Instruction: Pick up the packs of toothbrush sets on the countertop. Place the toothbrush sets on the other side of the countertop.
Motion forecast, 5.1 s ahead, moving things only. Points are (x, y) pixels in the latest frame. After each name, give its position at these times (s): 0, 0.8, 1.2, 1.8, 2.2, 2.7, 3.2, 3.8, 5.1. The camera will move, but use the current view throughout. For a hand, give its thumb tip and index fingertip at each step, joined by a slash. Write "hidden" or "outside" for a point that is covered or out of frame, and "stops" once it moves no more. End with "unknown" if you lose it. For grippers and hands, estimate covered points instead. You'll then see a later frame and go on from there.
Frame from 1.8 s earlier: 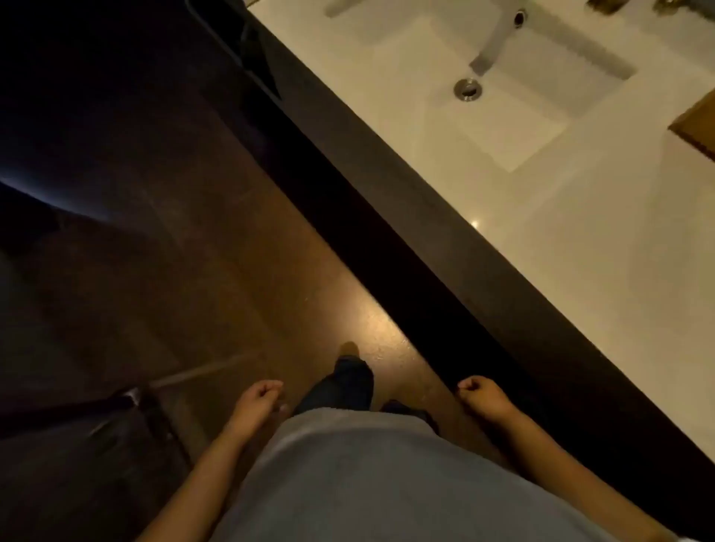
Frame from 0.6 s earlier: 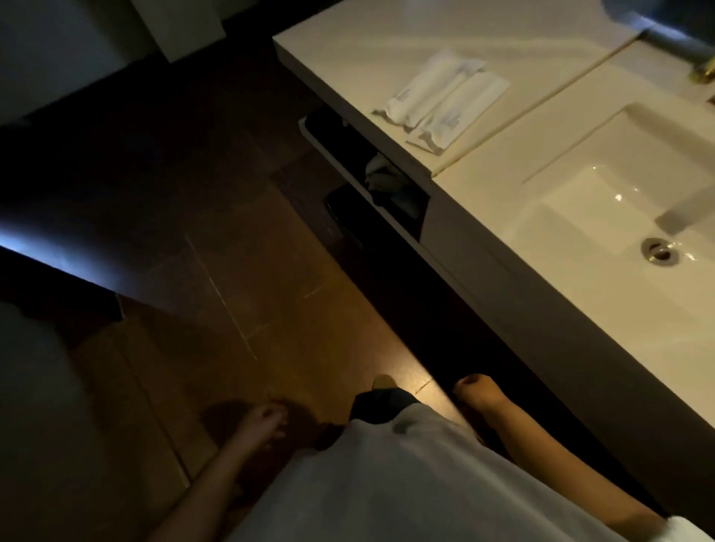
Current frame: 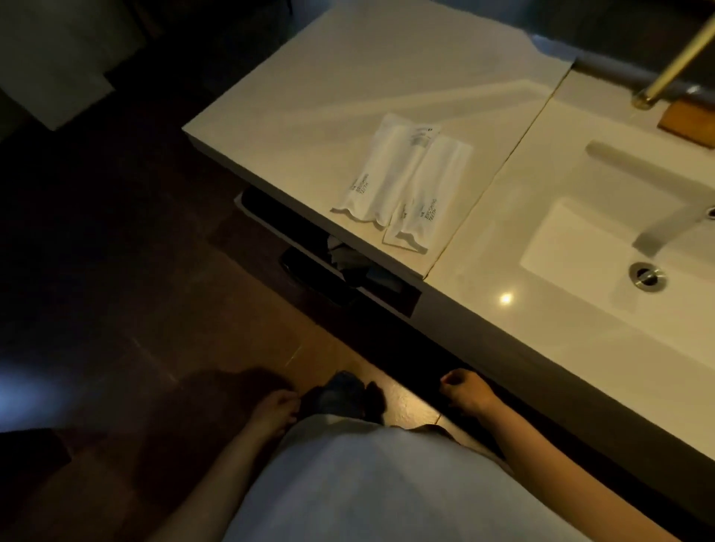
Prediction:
white toothbrush packet: (374, 165) (374, 165) (376, 160) (401, 181) (401, 197) (402, 197) (422, 213) (453, 248) outside
white toothbrush packet: (435, 193) (435, 193) (432, 188) (425, 196) (424, 213) (429, 214) (449, 243) (481, 286) outside
white toothbrush packet: (409, 204) (409, 204) hidden hidden hidden hidden hidden (459, 288) hidden
left hand: (292, 401)/(299, 403) (356, 172)/(358, 141) (395, 190)/(381, 167) (393, 177)/(407, 181) (402, 200)/(396, 198) (398, 199)/(406, 198) (411, 213)/(424, 212) (441, 248)/(456, 246) outside
right hand: (442, 389)/(440, 389) (410, 197)/(435, 168) (394, 203)/(423, 188) (422, 198)/(439, 183) (415, 193)/(426, 187) (418, 204)/(420, 195) (436, 229)/(449, 214) (487, 288)/(476, 270) outside

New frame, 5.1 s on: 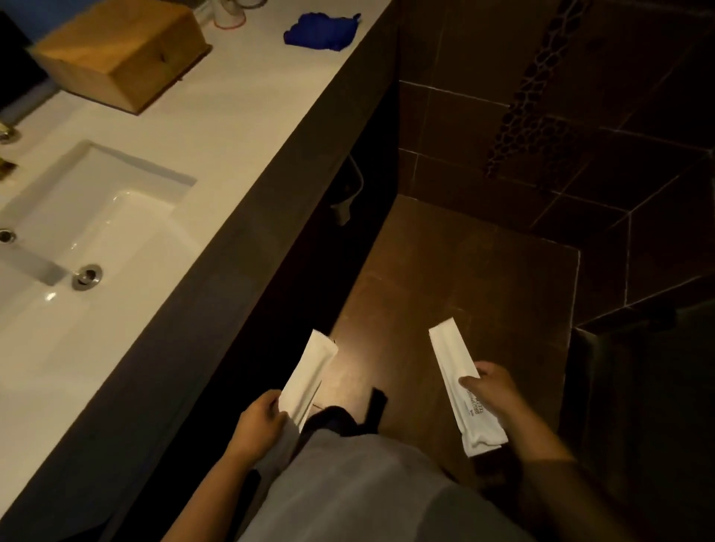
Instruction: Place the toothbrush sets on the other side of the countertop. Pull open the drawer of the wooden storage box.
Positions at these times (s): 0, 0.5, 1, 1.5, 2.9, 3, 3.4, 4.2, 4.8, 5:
white toothbrush packet: (302, 386) (331, 274) (326, 153) (321, 133) (265, 73) (269, 73) (263, 62) stops
white toothbrush packet: hidden (346, 257) (342, 116) (330, 65) hidden hidden hidden hidden hidden hidden
white toothbrush packet: (466, 384) (464, 281) (410, 118) (324, 16) (280, 33) (283, 37) (278, 29) (268, 21) stops
left hand: (284, 413)/(287, 400) (324, 279)/(325, 272) (327, 149)/(326, 132) (327, 120)/(317, 106) (265, 55)/(261, 53) (267, 55)/(268, 58) (302, 53)/(270, 37) (203, 39)/(184, 30) (129, 38)/(108, 29) (128, 40)/(107, 30)
right hand: (460, 381)/(462, 372) (456, 282)/(459, 279) (408, 130)/(404, 125) (322, 41)/(317, 26) (285, 45)/(272, 41) (286, 47)/(275, 39) (290, 52)/(272, 42) (232, 34)/(214, 24) (168, 52)/(149, 32) (179, 60)/(171, 50)

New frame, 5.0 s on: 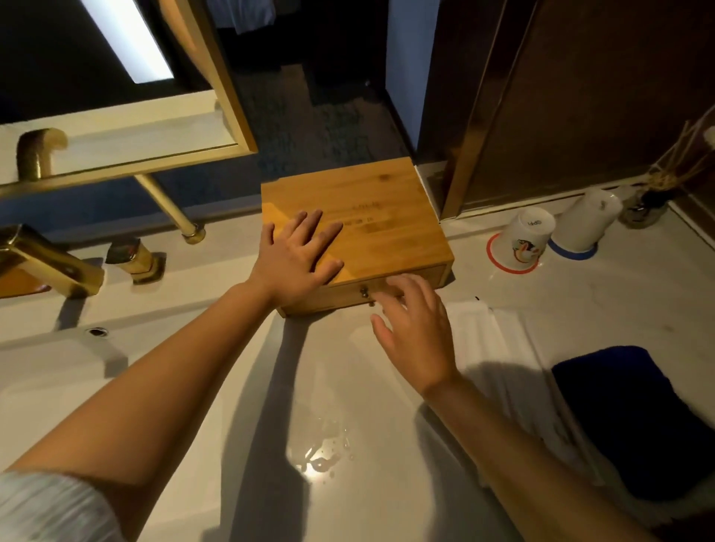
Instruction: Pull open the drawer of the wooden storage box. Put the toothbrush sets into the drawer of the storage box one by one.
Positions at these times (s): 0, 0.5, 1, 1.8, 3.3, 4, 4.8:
white toothbrush packet: (483, 386) (483, 386) (483, 386) (483, 386) (402, 375) (387, 327) (364, 324)
wooden storage box drawer: (364, 292) (362, 294) (368, 319) (379, 344) stops
left hand: (339, 256)/(338, 219) (341, 256)/(339, 218) (342, 256)/(341, 218) (338, 259)/(344, 223) (322, 271)/(331, 240) stops
right hand: (372, 315)/(377, 294) (361, 291)/(364, 299) (374, 339)/(377, 350) (418, 405)/(419, 396) (421, 370)/(411, 361) (392, 338)/(372, 312) (351, 354)/(354, 320)

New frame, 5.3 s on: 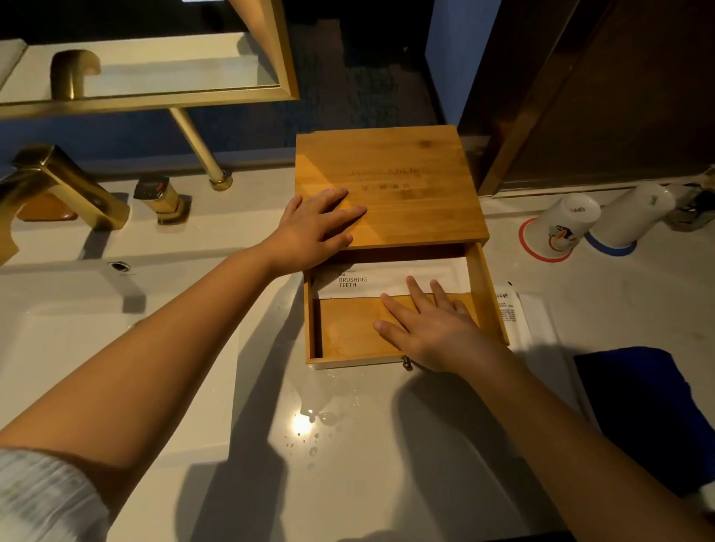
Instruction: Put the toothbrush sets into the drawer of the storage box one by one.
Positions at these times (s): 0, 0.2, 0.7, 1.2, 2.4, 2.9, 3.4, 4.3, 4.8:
white toothbrush packet: (391, 278) (390, 272) (391, 255) stops
white toothbrush packet: (520, 344) (520, 344) (520, 344) (520, 344) (531, 342) (448, 307) (431, 319) (412, 301) (397, 298)
right hand: (377, 322)/(382, 288) (377, 308)/(380, 277) (367, 291)/(376, 254) (371, 287)/(381, 257) (553, 351)/(551, 357) (478, 307)/(472, 298) (441, 340)/(452, 323) (387, 328)/(394, 293) (355, 329)/(368, 299)

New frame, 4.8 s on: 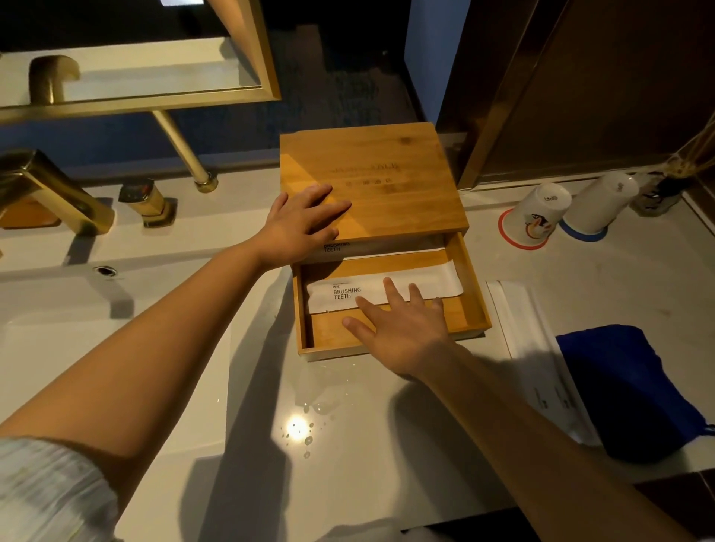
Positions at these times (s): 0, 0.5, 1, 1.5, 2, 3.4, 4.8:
white toothbrush packet: (384, 288) (382, 267) stops
white toothbrush packet: (540, 360) (540, 360) (540, 360) (540, 360) (545, 366) (465, 410) (396, 295)
right hand: (345, 319)/(356, 291) (339, 299)/(354, 269) (383, 304)/(388, 275) (542, 374)/(541, 346) (537, 357)/(546, 337) (456, 418)/(455, 411) (373, 324)/(381, 291)

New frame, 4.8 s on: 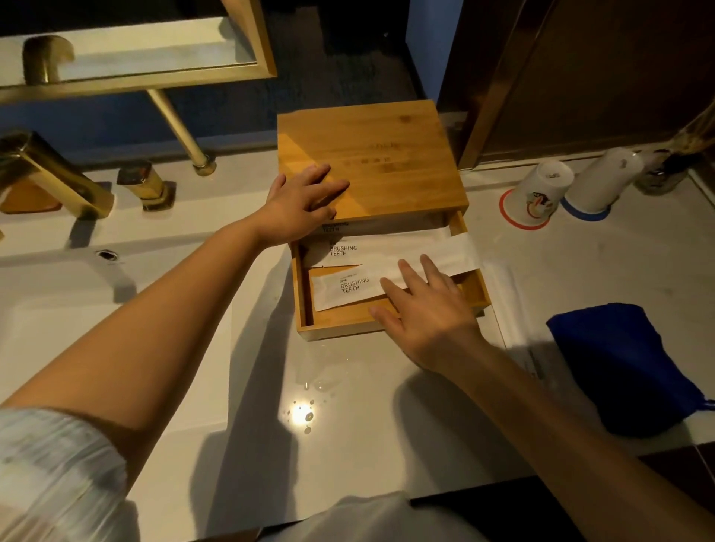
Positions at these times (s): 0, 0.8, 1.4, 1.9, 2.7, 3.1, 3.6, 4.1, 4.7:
white toothbrush packet: (394, 273) (384, 278) stops
white toothbrush packet: (509, 324) (509, 324) (509, 324) (509, 324) (497, 351) (455, 378) (441, 396) (393, 241) (383, 302)
right hand: (371, 302)/(379, 270) (358, 294)/(364, 278) (384, 294)/(391, 265) (404, 296)/(406, 271) (500, 352)/(492, 323) (481, 381)/(455, 347) (453, 385)/(443, 365) (441, 260)/(441, 235) (369, 301)/(374, 302)

